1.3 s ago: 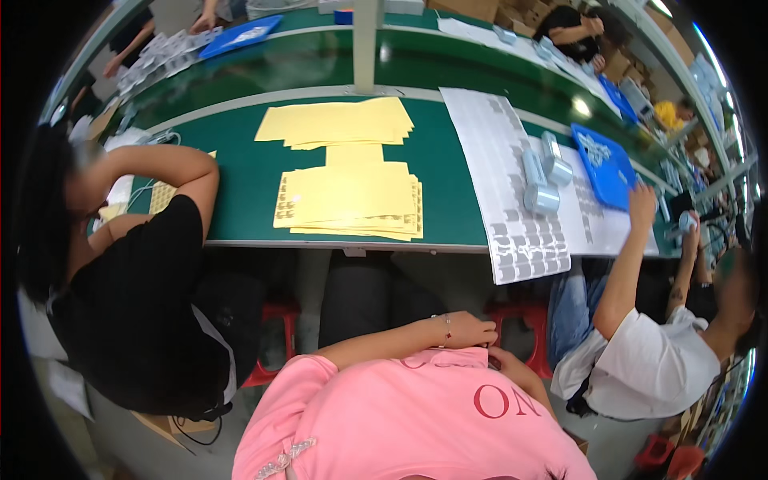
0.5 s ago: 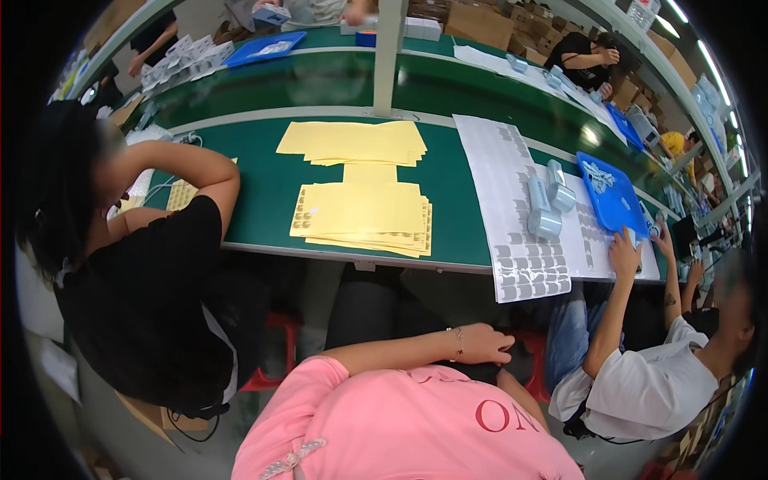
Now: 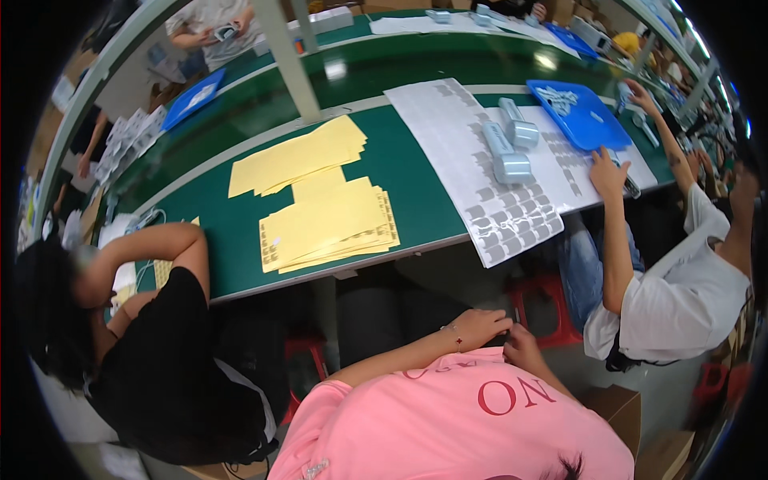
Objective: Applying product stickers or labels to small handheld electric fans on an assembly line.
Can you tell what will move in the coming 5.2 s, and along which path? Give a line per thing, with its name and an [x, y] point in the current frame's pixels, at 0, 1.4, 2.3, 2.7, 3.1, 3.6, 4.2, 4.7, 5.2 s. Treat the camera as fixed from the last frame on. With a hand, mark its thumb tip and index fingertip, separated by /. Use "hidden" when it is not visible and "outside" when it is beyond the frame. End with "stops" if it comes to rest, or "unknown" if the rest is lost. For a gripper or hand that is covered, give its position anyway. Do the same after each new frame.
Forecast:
light blue handheld fan: [506, 156] [490, 124] [318, 191] [308, 184] [309, 201] [302, 191] [318, 231] [320, 240] [321, 242]
gray sticker: hidden hidden hidden [457, 83] [456, 89] [447, 64] [365, 279] [348, 273] [350, 272]
left hand: [500, 333]/[502, 328] [428, 244]/[445, 243] [288, 186]/[338, 179] [281, 175]/[328, 168] [281, 193]/[329, 186] [272, 187]/[321, 175] [290, 220]/[334, 213] [302, 220]/[337, 216] [304, 221]/[337, 217]
right hand: [502, 346]/[502, 336] [504, 143]/[502, 107] [453, 91]/[448, 86] [457, 89]/[454, 84] [453, 93]/[450, 87] [453, 66]/[452, 61] [374, 269]/[374, 261] [360, 269]/[357, 258] unknown

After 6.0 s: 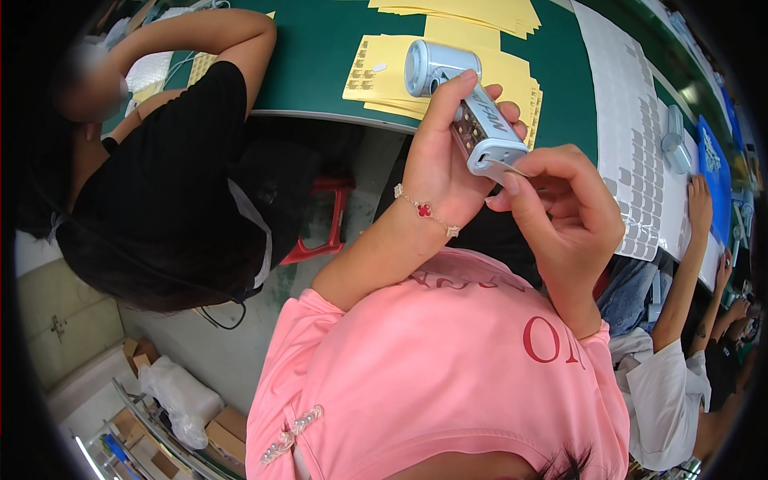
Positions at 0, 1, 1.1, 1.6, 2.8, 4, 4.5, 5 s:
light blue handheld fan: [469, 107] [473, 112] [473, 112] [470, 116] [505, 75] [350, 58] [403, 52] [426, 60]
small white applicator tab: [379, 67] [379, 67] [379, 67] [379, 67] [379, 67] [379, 67] [443, 81] [448, 78]
left hand: [463, 70]/[493, 90] [467, 76]/[496, 95] [468, 76]/[496, 95] [465, 82]/[494, 96] [455, 64]/[517, 89] [369, 57]/[365, 67] [408, 54]/[409, 62] [439, 66]/[416, 79]
right hand: [509, 179]/[519, 165] [512, 179]/[523, 170] [512, 179]/[523, 171] [510, 178]/[521, 174] [477, 184]/[476, 149] [522, 97]/[521, 82] [455, 97]/[461, 87] [464, 97]/[469, 92]

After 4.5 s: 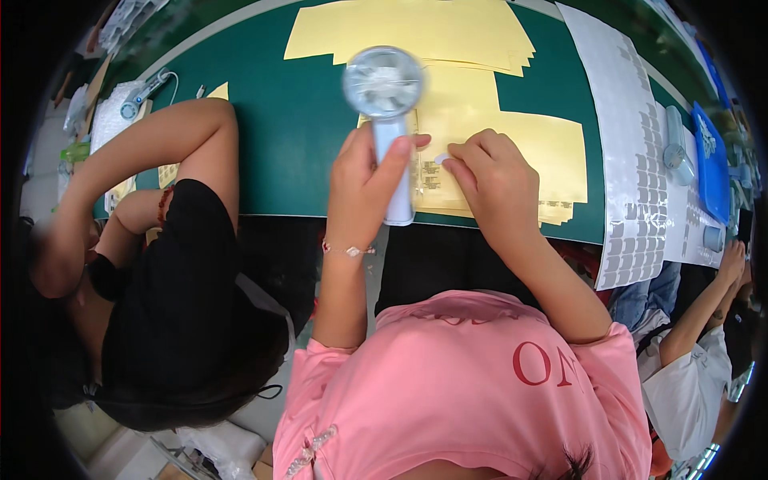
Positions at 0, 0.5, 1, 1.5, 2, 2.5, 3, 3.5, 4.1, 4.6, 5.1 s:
light blue handheld fan: [389, 126] [415, 129] [386, 131] [461, 185] [470, 198] [465, 200] [460, 202] [441, 210] [455, 120] [521, 167] [301, 79]
small white applicator tab: [442, 158] [450, 165] [489, 220] [475, 295] [480, 304] [474, 304] [472, 293] [504, 274] [638, 145] hidden hidden
clear label with black print: [430, 167] [430, 167] [473, 225] [455, 304] [460, 316] [455, 316] [455, 310] [437, 301] [450, 215] hidden hidden
left hand: [396, 131]/[397, 132] [434, 141]/[408, 151] [372, 122]/[424, 115] [399, 140]/[508, 156] [413, 146]/[511, 159] [407, 151]/[507, 162] [402, 156]/[501, 166] [369, 163]/[495, 171] [391, 82]/[491, 98] [453, 114]/[548, 141] [321, 90]/[277, 96]
right hand: [453, 164]/[459, 151] [465, 168]/[469, 162] [503, 212]/[510, 198] [493, 275]/[487, 259] [495, 277]/[489, 263] [490, 279]/[486, 269] [483, 276]/[478, 263] [523, 248]/[529, 232] [573, 235]/[620, 122] [502, 264]/[516, 131] [655, 97]/[683, 95]

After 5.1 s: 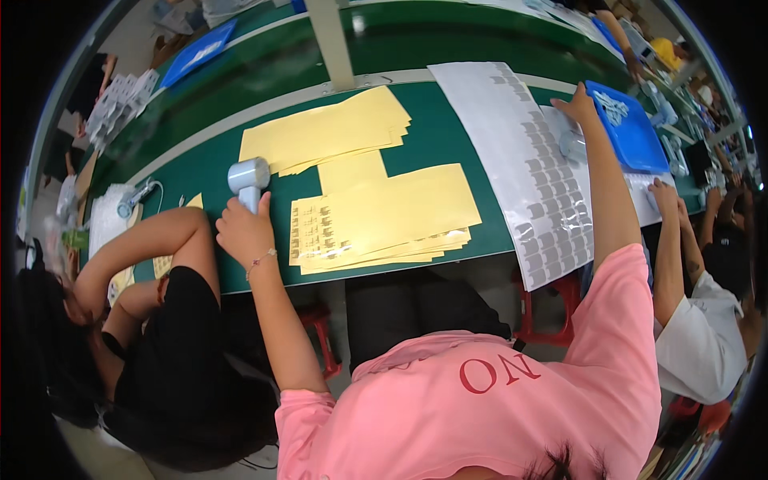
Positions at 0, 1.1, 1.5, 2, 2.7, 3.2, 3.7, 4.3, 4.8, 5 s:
light blue handheld fan: [250, 188] [247, 206] stops
light blue handheld fan: [569, 138] [307, 204] [346, 208] [350, 210] [333, 213] [340, 214] [333, 212] [348, 215] [293, 235] [273, 249]
yellow label backing sheet: [402, 208] [402, 208] [402, 208] [402, 208] [402, 208] [402, 208] [402, 208] [406, 218] [403, 234] [408, 232]
small white applicator tab: hidden [372, 233] [360, 235] [359, 238] [381, 228] [358, 238] [363, 248] hidden hidden hidden
left hand: [266, 195]/[236, 204] [296, 213]/[308, 210] [334, 218]/[327, 237] [330, 220]/[327, 236] [322, 217]/[329, 235] [329, 219]/[328, 242] [319, 218]/[329, 235] [341, 223]/[340, 237] [277, 233]/[300, 226] [247, 253]/[282, 235]
right hand: [551, 101]/[577, 81] [374, 232]/[375, 208] [364, 232]/[361, 209] [365, 235]/[359, 214] [390, 231]/[388, 201] [361, 231]/[356, 213] [368, 248]/[361, 226] [377, 266]/[367, 253] [416, 270]/[390, 240] [432, 249]/[417, 232]

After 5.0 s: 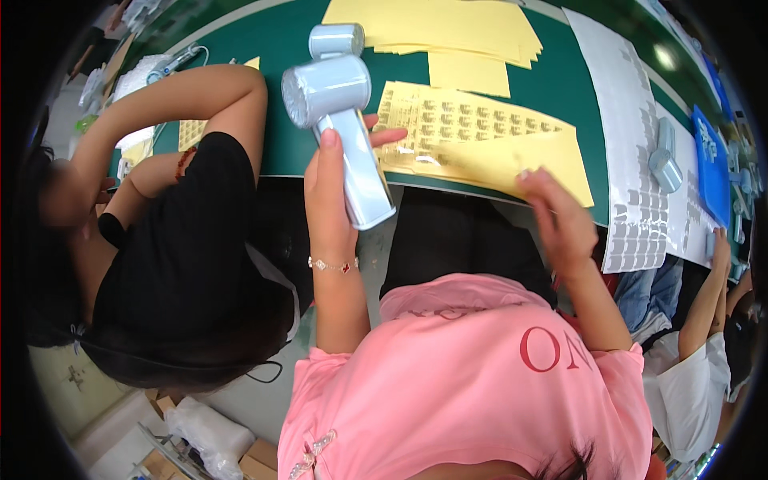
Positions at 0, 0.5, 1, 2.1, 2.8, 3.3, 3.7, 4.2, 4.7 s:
light blue handheld fan: [343, 134] [373, 136] [421, 118] [482, 152] [502, 171] [499, 173] [493, 174] [492, 178] [474, 166]
yellow label backing sheet: [516, 163] [481, 43] stops
small white applicator tab: hidden hidden [537, 227] [529, 268] [513, 266] [509, 266] [504, 262] [508, 256] [525, 132]
clear label with black print: hidden hidden [522, 225] [512, 273] [496, 271] [493, 270] [489, 266] [478, 271] [477, 258]
left hand: [325, 127]/[371, 118] [351, 134]/[384, 121] [401, 97]/[442, 113] [449, 125]/[498, 135] [452, 136]/[518, 142] [453, 138]/[517, 147] [443, 140]/[512, 145] [437, 142]/[515, 156] [417, 143]/[500, 152]
right hand: [536, 192]/[533, 167] [489, 56]/[481, 5] [545, 227]/[567, 167] [532, 268]/[540, 206] [516, 268]/[526, 206] [513, 268]/[524, 208] [509, 266]/[519, 207] [517, 252]/[526, 197] [494, 231]/[560, 124]

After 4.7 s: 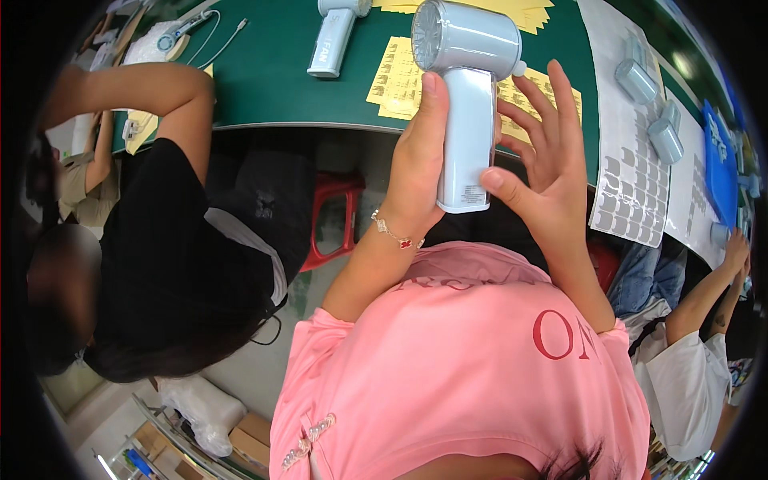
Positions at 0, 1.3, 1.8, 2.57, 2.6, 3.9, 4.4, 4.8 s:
light blue handheld fan: [469, 101] [497, 99] [511, 98] [467, 86] [463, 86] [495, 101] stops
small white applicator tab: [520, 68] [576, 146] [576, 146] [576, 146] [576, 146] hidden hidden hidden
gray sticker: hidden hidden hidden [634, 200] [634, 201] hidden [511, 160] [510, 161]
clear label with black print: [472, 193] hidden [503, 157] hidden hidden hidden hidden hidden
left hand: [411, 72]/[497, 93] [498, 84]/[502, 101] [478, 59]/[542, 90] [458, 53]/[488, 63] [456, 53]/[485, 62] [477, 58]/[502, 71] [473, 59]/[505, 75] [472, 63]/[507, 80]
right hand: [489, 162]/[557, 70] [637, 161]/[643, 156] [626, 165]/[632, 153] [635, 173]/[637, 162] [636, 178]/[638, 169] unknown

